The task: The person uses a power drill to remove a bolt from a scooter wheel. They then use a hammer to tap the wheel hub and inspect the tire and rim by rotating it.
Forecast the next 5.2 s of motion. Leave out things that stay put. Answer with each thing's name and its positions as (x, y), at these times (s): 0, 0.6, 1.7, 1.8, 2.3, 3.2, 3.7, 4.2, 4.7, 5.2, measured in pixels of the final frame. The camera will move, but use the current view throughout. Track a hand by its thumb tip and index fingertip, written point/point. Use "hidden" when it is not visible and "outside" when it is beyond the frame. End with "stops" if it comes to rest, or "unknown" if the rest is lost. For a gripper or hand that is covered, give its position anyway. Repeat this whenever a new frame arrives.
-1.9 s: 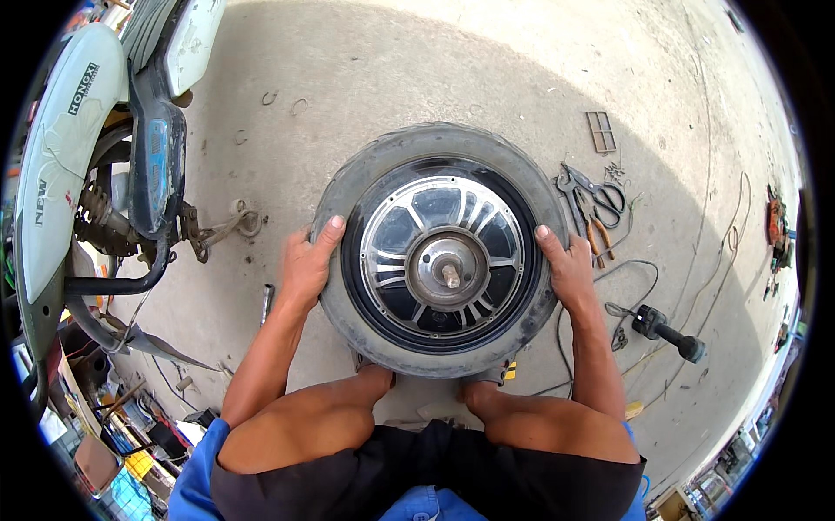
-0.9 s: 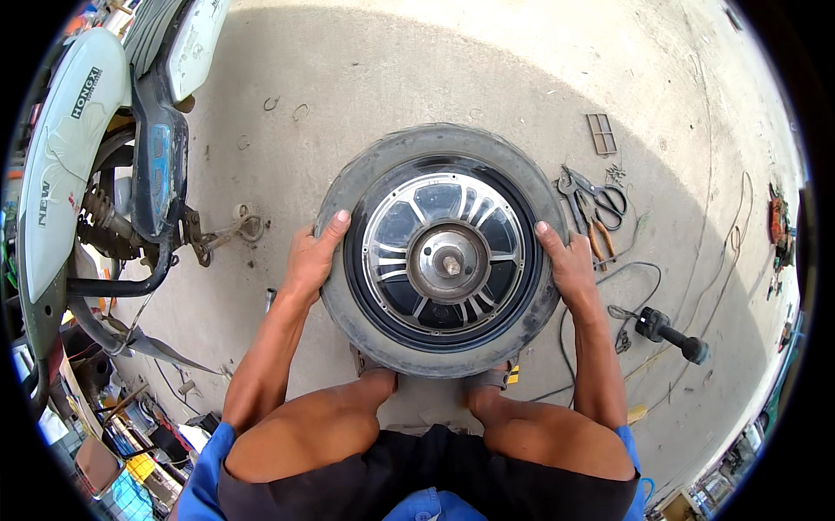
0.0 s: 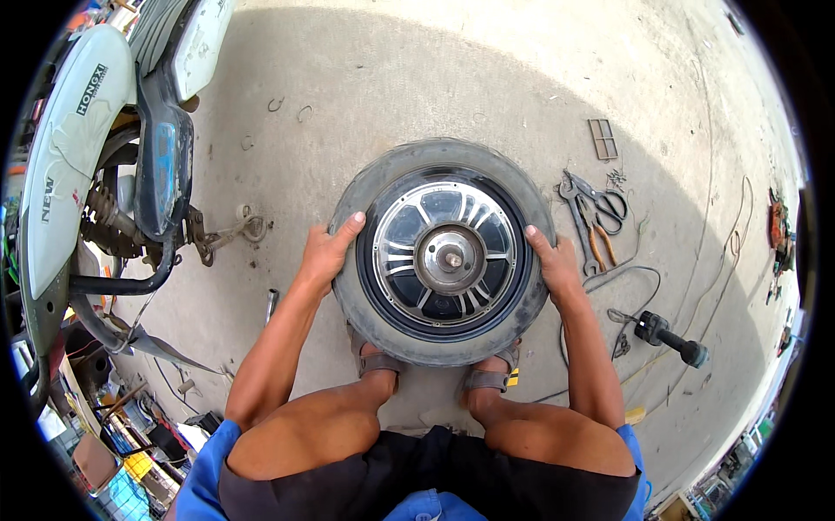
left hand: (363, 214)/(356, 226) (361, 209)/(360, 221) (361, 210)/(361, 225) (357, 206)/(357, 221) (359, 216)/(362, 228) (362, 213)/(363, 225) (365, 213)/(362, 224) (365, 222)/(363, 226) (349, 222)/(360, 226) (259, 224)/(315, 211)
right hand: (528, 229)/(527, 236) (534, 227)/(535, 235) (529, 233)/(526, 238) (535, 229)/(531, 233) (527, 234)/(525, 236) (529, 232)/(527, 236) (529, 232)/(524, 233) (529, 240)/(524, 238) (530, 249)/(530, 239) (545, 287)/(572, 230)

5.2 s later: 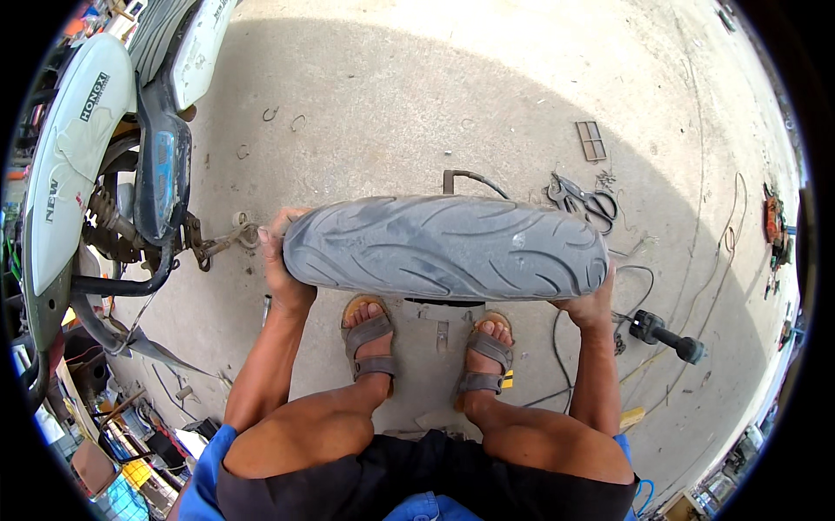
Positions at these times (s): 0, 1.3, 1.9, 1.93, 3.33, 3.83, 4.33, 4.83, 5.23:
scooter wheel with tire and hub motor: (446, 249) (438, 308) (446, 310) (446, 310) (441, 304) (439, 214) (412, 170) (403, 164) (411, 171)
left hand: (260, 229)/(314, 216) (295, 262)/(318, 254) (291, 262)/(316, 255) (292, 261)/(317, 255) (290, 283)/(320, 278) (303, 265)/(303, 216) (327, 173)/(315, 167) (312, 150)/(317, 154) (322, 153)/(319, 159)
right hand: (539, 287)/(564, 231) (551, 277)/(550, 258) (555, 275)/(550, 259) (555, 275)/(549, 259) (535, 272)/(547, 228) (535, 227)/(540, 204) (506, 150)/(517, 126) (475, 132)/(487, 110) (506, 165)/(533, 139)

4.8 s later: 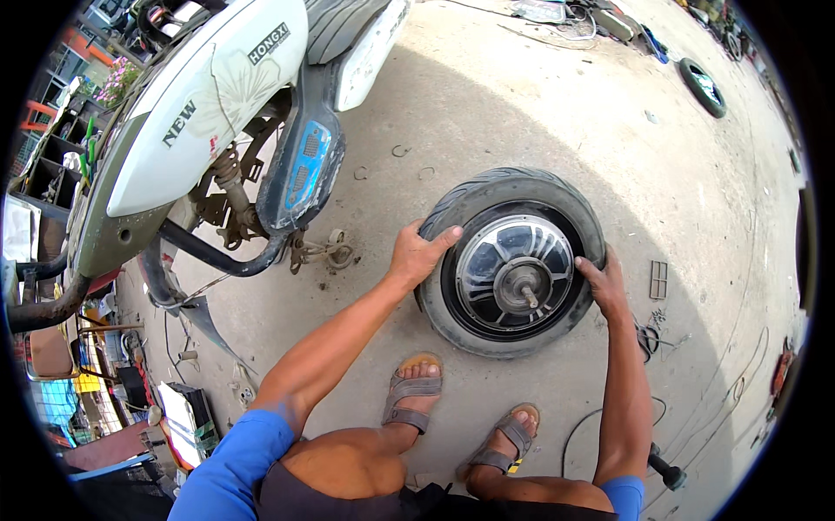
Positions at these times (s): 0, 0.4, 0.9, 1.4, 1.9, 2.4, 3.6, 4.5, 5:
scooter wheel with tire and hub motor: (511, 263) (510, 269) (507, 302) stops
ball-peen hammer: hidden hidden hidden hidden hidden (234, 520) (233, 485) (248, 503) outside
left hand: (460, 230)/(448, 228) (461, 234)/(443, 231) (429, 346)/(417, 335) (413, 425)/(406, 421) (353, 468)/(355, 465) (306, 493)/(314, 494) (243, 481)/(234, 474) (247, 490)/(241, 481) (257, 517)/(252, 510)
right hand: (579, 259)/(589, 240) (588, 288)/(610, 270) (557, 465)/(561, 465) (486, 510)/(492, 509) (510, 520)/(519, 516) outside (369, 520)/(397, 512) outside/(492, 520) outside

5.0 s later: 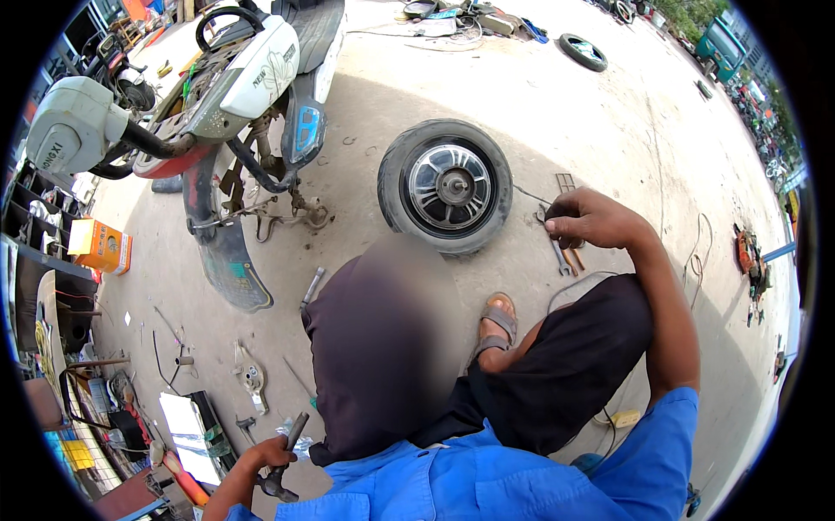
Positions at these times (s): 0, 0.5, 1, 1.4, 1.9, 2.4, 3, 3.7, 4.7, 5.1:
scooter wheel with tire and hub motor: (445, 186) (445, 186) (445, 186) (445, 186) (453, 163) (452, 163) (461, 158) (468, 156) (477, 165) (471, 174)
ball-peen hammer: (282, 462) (282, 373) (451, 182) (489, 218) (537, 238) (541, 230) (526, 183) (514, 186) stops
left hand: (296, 456)/(289, 452) (310, 349)/(304, 337) (464, 227)/(463, 214) (477, 202)/(483, 194) (456, 153)/(455, 146) (456, 146)/(453, 144) (471, 148)/(470, 144) (479, 150)/(479, 147) (486, 156)/(488, 154) (477, 165)/(479, 160)
right hand: (545, 225)/(550, 229) (541, 230)/(545, 233) (492, 228)/(495, 205) (484, 243)/(492, 245) (529, 263)/(534, 268) (535, 234)/(529, 245) (514, 207)/(520, 206) (506, 210)/(511, 208) (511, 213)/(518, 213) (509, 213)/(514, 215)

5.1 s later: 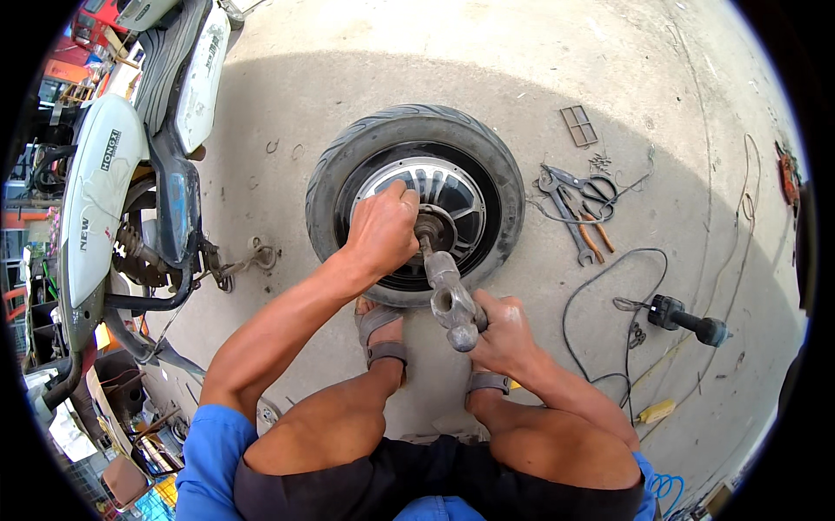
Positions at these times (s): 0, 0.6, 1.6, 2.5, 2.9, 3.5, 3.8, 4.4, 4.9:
scooter wheel with tire and hub motor: (416, 206) (407, 213) (407, 207) (406, 242) (399, 247) (408, 244) (402, 248) (403, 249) (411, 240)
ball-peen hammer: (454, 305) (474, 288) (475, 279) (452, 278) (453, 291) (470, 290) (465, 286) (462, 289) (461, 280)
left hand: (403, 220)/(404, 211) (403, 244)/(405, 204) (413, 258)/(425, 191) (421, 288)/(426, 213) (415, 286)/(418, 211) (423, 282)/(427, 203) (418, 288)/(421, 211) (419, 284)/(420, 214) (424, 284)/(425, 207)
right hand: (460, 323)/(473, 318) (468, 314)/(476, 311) (468, 306)/(479, 305) (446, 309)/(470, 331) (449, 342)/(456, 341) (452, 335)/(463, 347) (443, 328)/(458, 340) (452, 331)/(462, 346) (457, 326)/(474, 343)

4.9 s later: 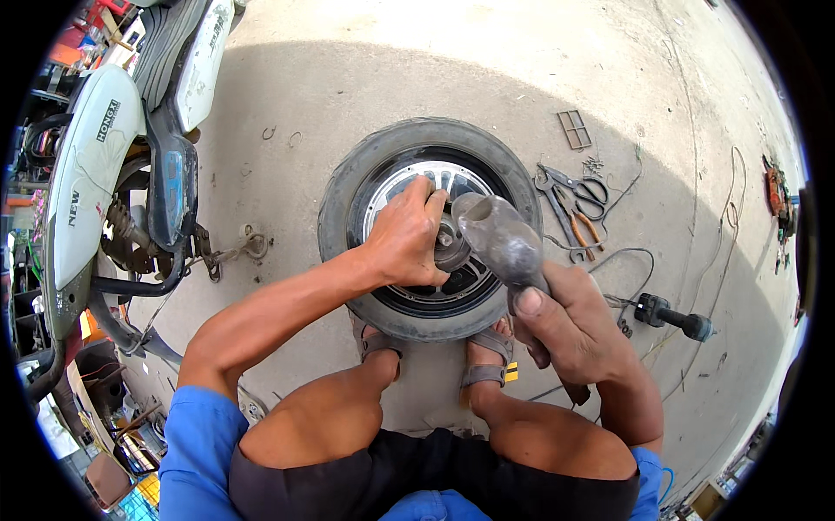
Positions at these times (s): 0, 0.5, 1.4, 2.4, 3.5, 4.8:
scooter wheel with tire and hub motor: (431, 229) (426, 244) (427, 238) (424, 248) (428, 244) (428, 231)
ball-peen hammer: (506, 254) (475, 279) (477, 279) (476, 285) (479, 287) (474, 282)
left hand: (441, 273)/(443, 199) (437, 280)/(443, 213) (432, 277)/(440, 206) (428, 288)/(433, 217) (427, 275)/(432, 206) (435, 253)/(436, 193)
right hand: (514, 290)/(512, 315) (481, 296)/(495, 320) (496, 319)/(498, 331) (482, 307)/(489, 325) (494, 313)/(501, 330) (488, 300)/(499, 318)

